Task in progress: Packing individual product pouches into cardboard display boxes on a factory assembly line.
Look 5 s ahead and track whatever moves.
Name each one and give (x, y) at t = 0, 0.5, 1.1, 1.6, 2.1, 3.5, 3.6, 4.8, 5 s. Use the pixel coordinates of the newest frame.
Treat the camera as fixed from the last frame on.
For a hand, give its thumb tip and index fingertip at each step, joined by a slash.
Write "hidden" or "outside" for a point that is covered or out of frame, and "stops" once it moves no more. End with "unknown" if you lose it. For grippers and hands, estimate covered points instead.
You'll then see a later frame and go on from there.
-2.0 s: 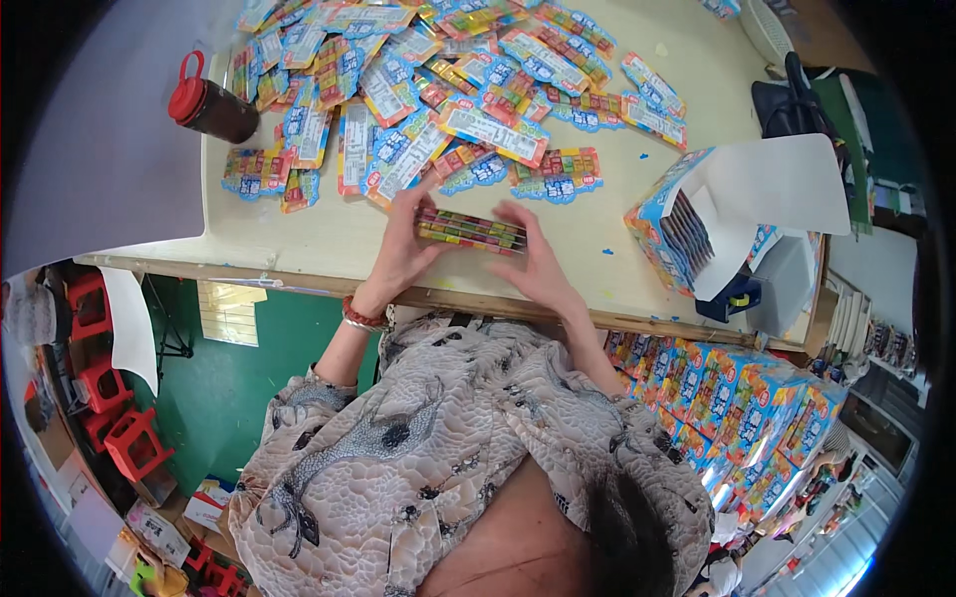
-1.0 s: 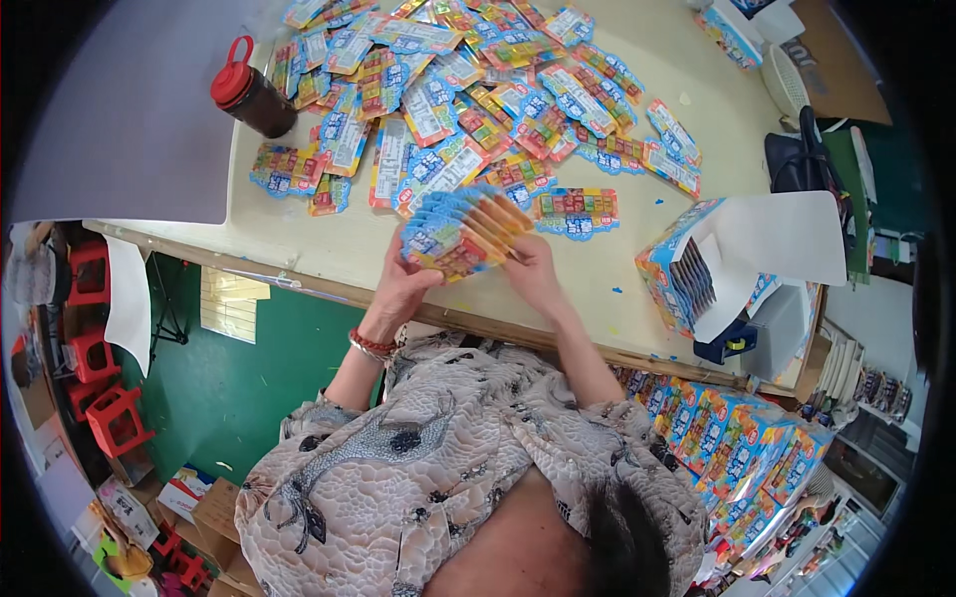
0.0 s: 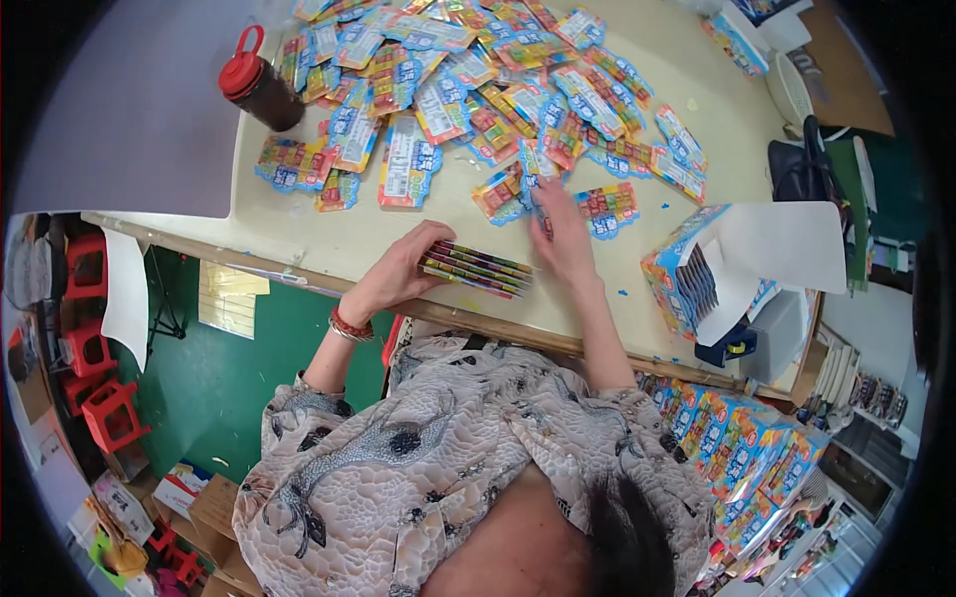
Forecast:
stack of colorful candy pouches: (475, 269) (480, 268) (483, 267) (489, 267) (493, 275) (505, 282) (504, 282) (474, 243) (498, 250)
colorful candy pouch: (560, 136) (562, 140) (531, 172) hidden hidden hidden hidden hidden hidden
colorful candy pouch: (602, 209) (602, 209) (602, 209) (594, 207) (579, 220) hidden hidden hidden hidden
colorful candy pouch: (503, 193) (503, 193) (503, 193) (503, 193) (503, 193) (469, 191) (468, 190) (508, 204) hidden
left hand: (445, 281)/(455, 239) (459, 287)/(467, 233) (467, 285)/(464, 226) (469, 293)/(476, 235) (472, 294)/(478, 244) (479, 303)/(486, 244) (478, 304)/(484, 245) (454, 283)/(441, 199) (473, 289)/(475, 204)
right hand: (536, 218)/(534, 197) (569, 164)/(572, 133) (548, 171)/(550, 158) (602, 203)/(634, 201) (580, 201)/(611, 192) (489, 191)/(487, 164) (489, 193)/(487, 167) (574, 196)/(551, 158) (574, 144)/(543, 116)

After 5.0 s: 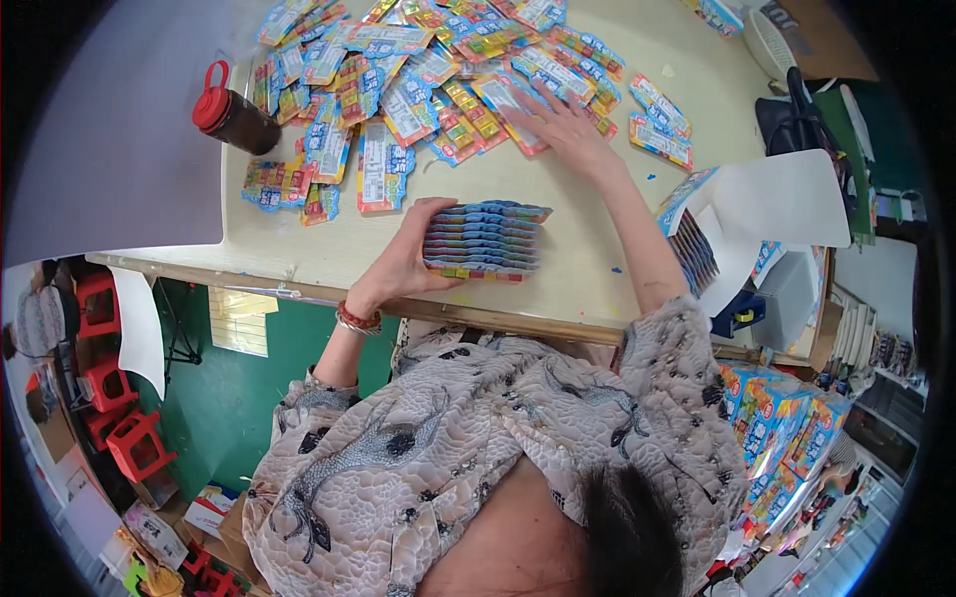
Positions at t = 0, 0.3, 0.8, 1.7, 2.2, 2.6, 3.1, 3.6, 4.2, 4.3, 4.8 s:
stack of colorful candy pouches: (481, 242) (483, 245) (487, 244) (496, 242) (497, 242) (497, 244) (495, 242) (493, 242) (488, 248) (514, 252) (727, 214)
colorful candy pouch: (512, 112) (511, 148) (496, 202) hidden hidden hidden hidden hidden hidden hidden hidden
left hand: (462, 284)/(453, 200) (459, 286)/(452, 196) (471, 284)/(433, 183) (476, 282)/(442, 180) (478, 284)/(448, 182) (475, 285)/(448, 185) (473, 284)/(440, 184) (470, 283)/(459, 200) (463, 286)/(459, 199) (475, 274)/(485, 197) (696, 206)/(749, 185)
right hand: (549, 127)/(513, 103) (515, 158)/(501, 145) (556, 199)/(529, 180) (571, 231)/(556, 204) (551, 236)/(550, 210) (555, 235)/(553, 211) (553, 233)/(555, 208) (519, 297)/(544, 193) (522, 284)/(535, 217) (544, 297)/(559, 227) (703, 246)/(760, 223)

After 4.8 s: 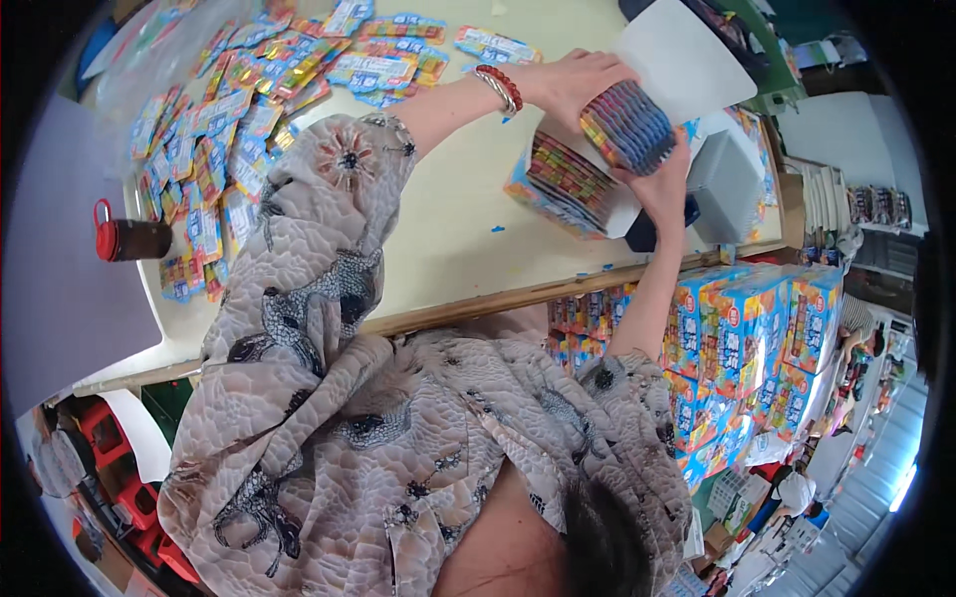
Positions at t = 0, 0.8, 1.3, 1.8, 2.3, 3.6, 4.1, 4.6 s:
stack of colorful candy pouches: (627, 127) (607, 130) (555, 143) (355, 158) (361, 165) (350, 159) (348, 160) (328, 187)
blue cardboard display box with lid: (583, 172) (583, 172) (554, 187) (373, 198) (377, 204) (370, 199) (369, 199) (351, 218)
left hand: (589, 131)/(640, 89) (581, 146)/(618, 93) (499, 170)/(487, 185) (321, 194)/(300, 175) (378, 168)/(343, 129) (346, 180)/(353, 170) (347, 240)/(305, 206) (317, 229)/(301, 193)
right hand: (614, 168)/(669, 124) (588, 149)/(626, 116) (550, 170)/(586, 123) (395, 119)/(380, 98) (379, 110)/(356, 105) (403, 192)/(402, 183) (351, 171)/(338, 119) (341, 146)/(308, 136)

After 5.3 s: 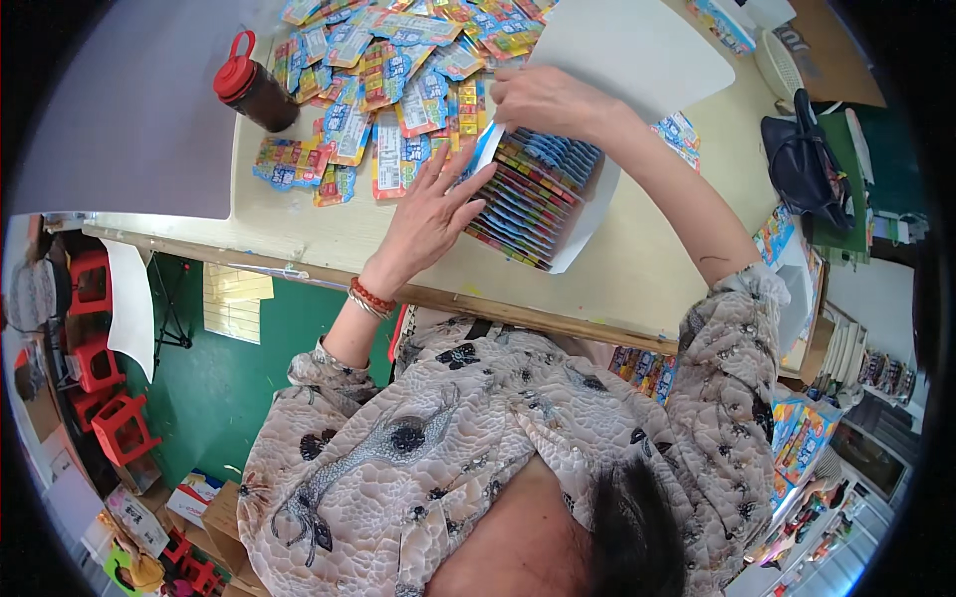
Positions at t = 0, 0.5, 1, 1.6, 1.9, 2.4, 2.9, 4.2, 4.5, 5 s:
blue cardboard display box with lid: (533, 191) (531, 190) (537, 187) (531, 193) (528, 195) (537, 197) (535, 192) (522, 176) stops
left hand: (479, 205)/(491, 167) (489, 159)/(482, 139) (490, 180)/(472, 151) (452, 155)/(437, 128) (469, 156)/(469, 153) (486, 174)/(469, 147) (469, 179)/(454, 153) (556, 253)/(571, 217) (532, 266)/(555, 227) (532, 279)/(543, 238)
right hand: (516, 122)/(516, 120) (515, 136)/(519, 132) (508, 133)/(486, 116) (500, 133)/(479, 125) (488, 144)/(483, 139) (507, 129)/(497, 113) (491, 144)/(485, 129) (594, 207)/(597, 200) (573, 195)/(577, 195) (546, 214)/(614, 175)

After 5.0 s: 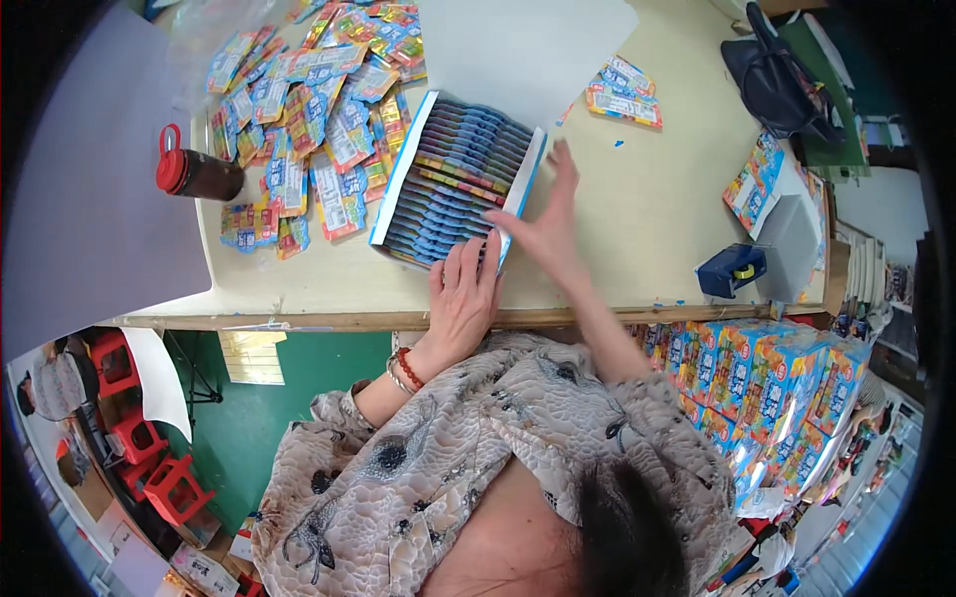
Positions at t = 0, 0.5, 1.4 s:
blue cardboard display box with lid: (457, 184) (493, 167) (492, 168)
left hand: (497, 278)/(493, 235) (548, 236)/(542, 199) (447, 188)/(447, 147)
right hand: (492, 209)/(553, 149) (537, 105)/(539, 90) (550, 209)/(552, 172)

